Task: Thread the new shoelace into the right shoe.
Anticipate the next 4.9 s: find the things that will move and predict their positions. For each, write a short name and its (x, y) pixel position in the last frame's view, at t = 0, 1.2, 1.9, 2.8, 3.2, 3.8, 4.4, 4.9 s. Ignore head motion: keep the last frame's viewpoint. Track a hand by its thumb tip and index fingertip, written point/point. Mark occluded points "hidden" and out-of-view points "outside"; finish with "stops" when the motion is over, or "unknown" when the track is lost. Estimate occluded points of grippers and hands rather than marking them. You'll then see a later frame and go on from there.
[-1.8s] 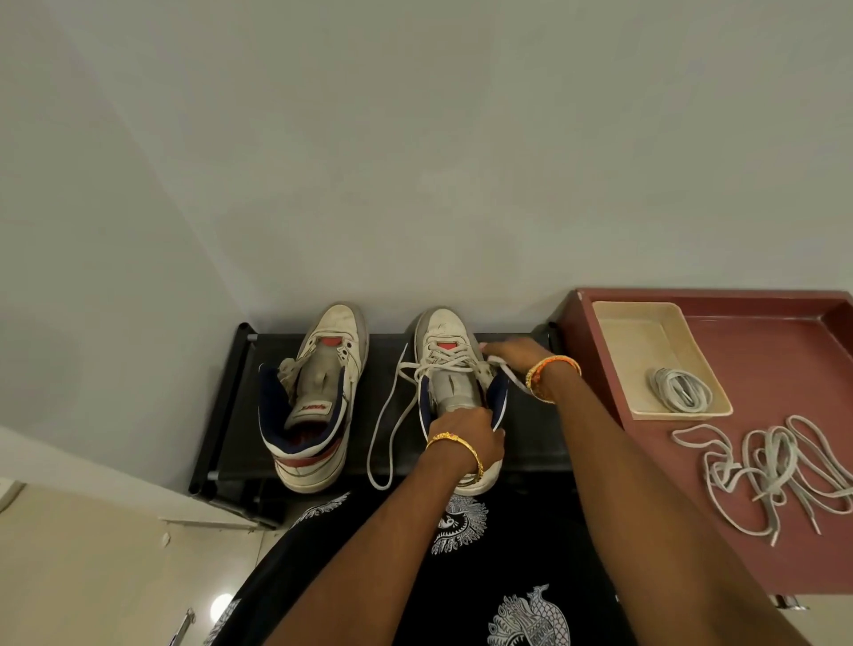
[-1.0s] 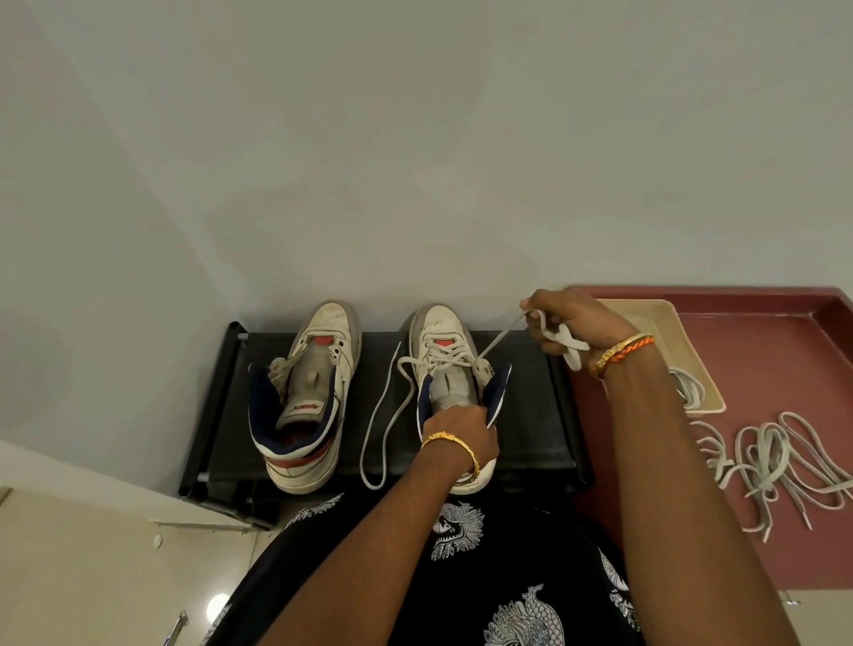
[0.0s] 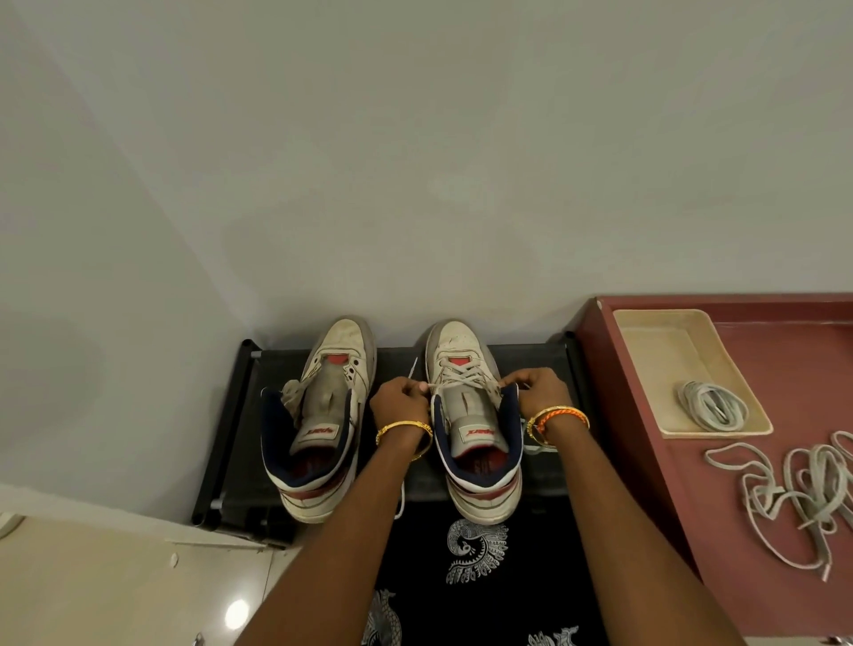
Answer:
white shoelace: (464, 380) (451, 385) (451, 388) (441, 397) (458, 394) (422, 395) (440, 390) (439, 389)
left hand: (418, 386)/(423, 391) (423, 396)/(429, 402) (431, 400)/(436, 398) (378, 246)/(382, 251) (425, 396)/(431, 393) (379, 265)/(390, 268) (425, 392)/(420, 409) (428, 393)/(435, 398)
right hand: (508, 393)/(499, 392) (459, 385)/(451, 381) (451, 397)/(458, 361) (498, 437)/(533, 423) (503, 435)/(522, 415) (505, 415)/(503, 392) stops

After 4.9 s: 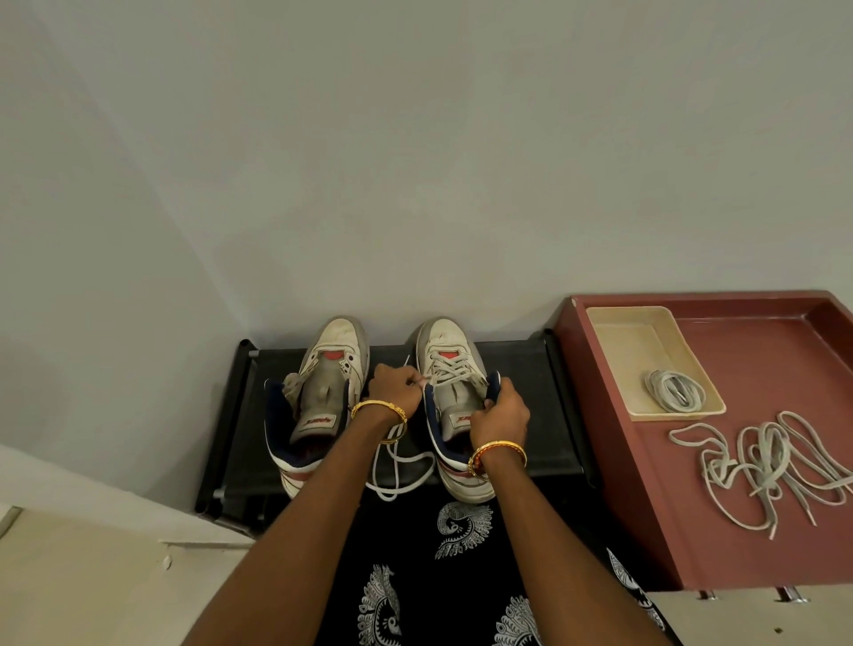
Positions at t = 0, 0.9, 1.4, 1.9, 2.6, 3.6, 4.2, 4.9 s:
white shoelace: (429, 380) (416, 378) (414, 405) (419, 404) (437, 393) (439, 369) (446, 364) (447, 378)
left hand: (419, 383)/(426, 389) (385, 299)/(421, 345) (437, 311)/(467, 285) (311, 357)/(313, 334) (457, 404)/(448, 384) (462, 378)/(462, 375) (469, 380)/(469, 378) (512, 422)/(488, 435)
right hand: (490, 405)/(490, 386) (482, 395)/(491, 388) (412, 345)/(412, 358) (547, 396)/(541, 402) (465, 406)/(467, 401) (490, 386)/(477, 383) (486, 369)/(480, 380) (533, 336)/(527, 337)

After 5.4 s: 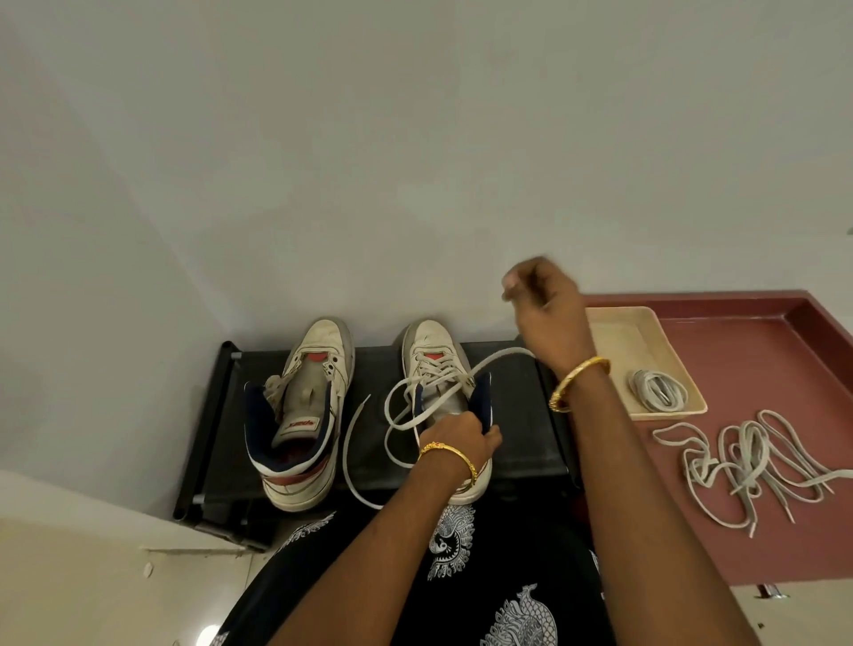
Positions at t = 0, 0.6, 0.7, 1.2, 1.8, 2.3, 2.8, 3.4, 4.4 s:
left hand: (495, 424)/(471, 439) (495, 426)/(471, 439) (496, 424)/(472, 441) (494, 422)/(471, 439) (414, 382)/(423, 379) (394, 378)/(398, 381) (429, 385)/(421, 386) (410, 391)/(417, 388) (414, 393)/(417, 389)
right hand: (503, 297)/(498, 302) (489, 386)/(468, 383) (492, 378)/(475, 376) (556, 232)/(542, 222) (491, 386)/(461, 378) (487, 382)/(481, 380) (512, 329)/(486, 340) (441, 373)/(441, 367) (434, 382)/(432, 369)

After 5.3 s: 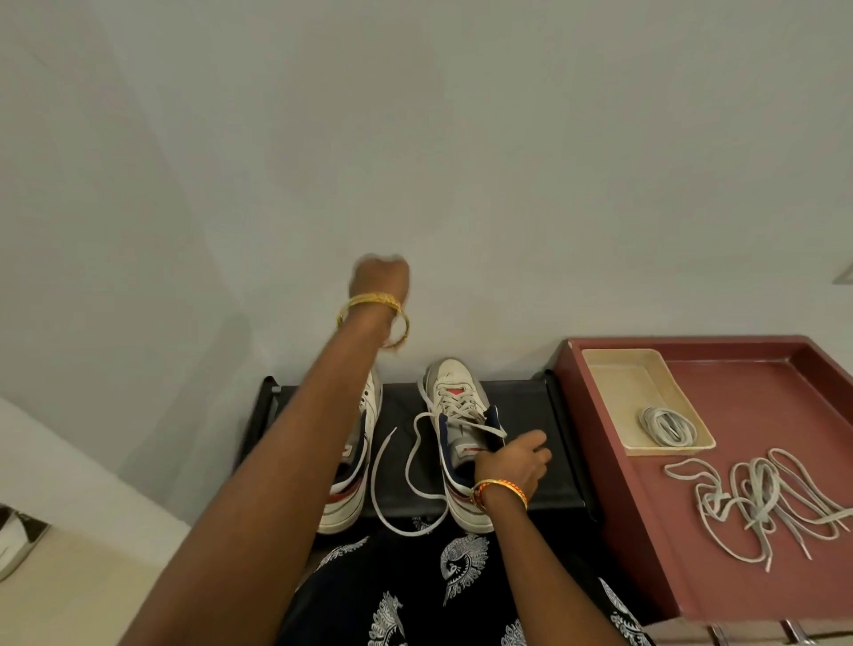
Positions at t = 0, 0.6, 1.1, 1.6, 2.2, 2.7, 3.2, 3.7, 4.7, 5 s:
white shoelace: (446, 413) (456, 414) (440, 418) (443, 410) (441, 410) (445, 415) (444, 404) (447, 401) (466, 400) (449, 397)
left hand: (392, 265)/(402, 276) (432, 419)/(439, 417) (428, 376)/(425, 381) (422, 386)/(429, 386) (399, 340)/(410, 339) (433, 422)/(427, 430) (482, 340)/(504, 353) (363, 351)/(382, 349) (476, 384)/(475, 380) (464, 404)/(464, 403)
right hand: (485, 457)/(522, 444) (489, 455)/(509, 438) (480, 455)/(503, 440) (487, 456)/(481, 422) (484, 449)/(486, 408) (486, 451)/(490, 414) (456, 382)/(462, 354) (528, 391)/(524, 385) (478, 383)/(481, 376) (477, 424)/(479, 416)

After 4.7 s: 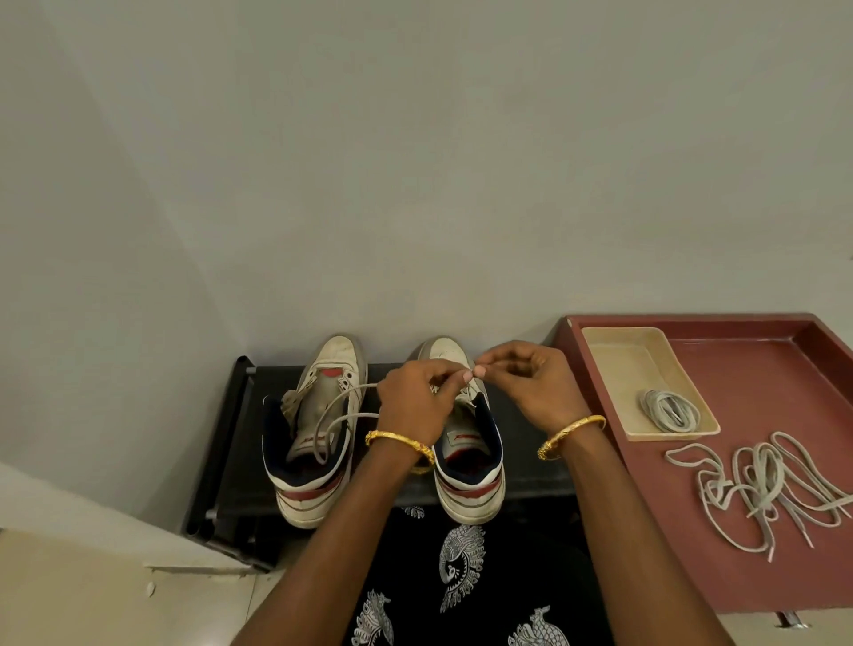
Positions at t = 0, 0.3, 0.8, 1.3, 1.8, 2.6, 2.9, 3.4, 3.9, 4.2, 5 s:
white shoelace: (460, 389) (441, 382) (438, 389) (443, 387) (437, 386) (463, 402) (448, 399) (458, 401) (461, 394) (461, 391) (452, 391)
left hand: (472, 371)/(470, 366) (458, 390)/(457, 389) (460, 403)/(460, 400) (464, 401)/(465, 402) (471, 400)/(470, 400) (512, 447)/(489, 462) (510, 448)/(486, 464) (513, 445)/(491, 464) (460, 399)/(458, 418) (448, 403)/(463, 385) (411, 398)/(413, 405)
right hand: (475, 370)/(478, 362) (470, 411)/(472, 401) (490, 408)/(482, 402) (487, 411)/(480, 403) (485, 398)/(481, 403) (567, 220)/(563, 228) (483, 384)/(480, 384) (520, 298)/(507, 290) (526, 338)/(520, 333) (499, 382)/(487, 382) (542, 385)/(540, 385)

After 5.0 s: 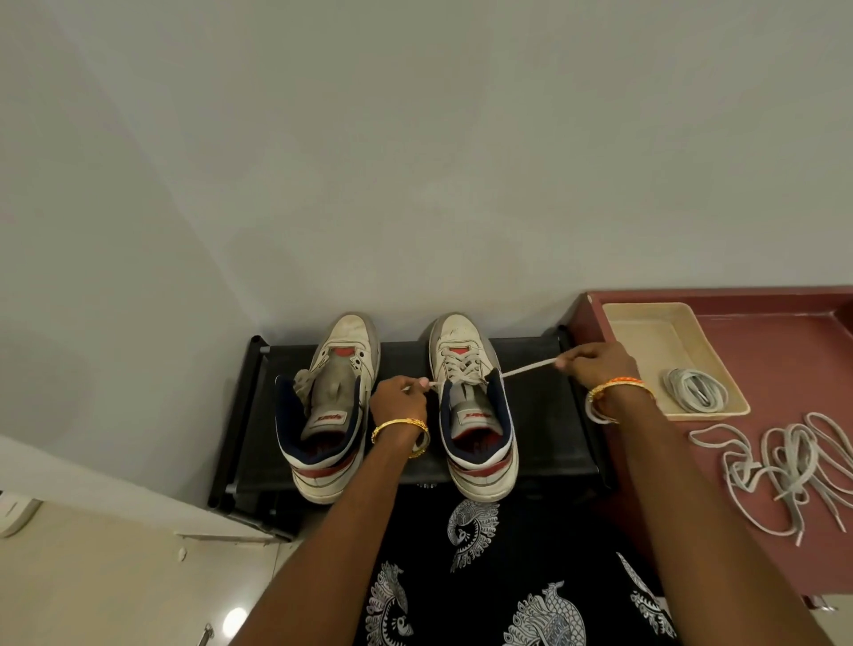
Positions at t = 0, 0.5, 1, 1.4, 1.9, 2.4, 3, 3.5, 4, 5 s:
white shoelace: (465, 370) (469, 371) (470, 372) (461, 367) (459, 377) (466, 382) (460, 386) (463, 375) (454, 384) (454, 378)
left hand: (424, 378)/(425, 384) (462, 380)/(449, 373) (445, 395)/(440, 389) (442, 397)/(442, 390) (441, 390)/(450, 383) (430, 360)/(434, 362) (388, 201)/(402, 205) (442, 377)/(441, 384) (396, 240)/(404, 243) (440, 309)/(466, 304)
right hand: (559, 364)/(557, 364) (565, 362)/(582, 328) (514, 360)/(510, 393) (470, 384)/(464, 380) (459, 382)/(460, 363) (452, 427)/(455, 423) (464, 424)/(461, 428) (466, 429)/(469, 436) (466, 426)/(468, 436) (469, 407)/(464, 400)

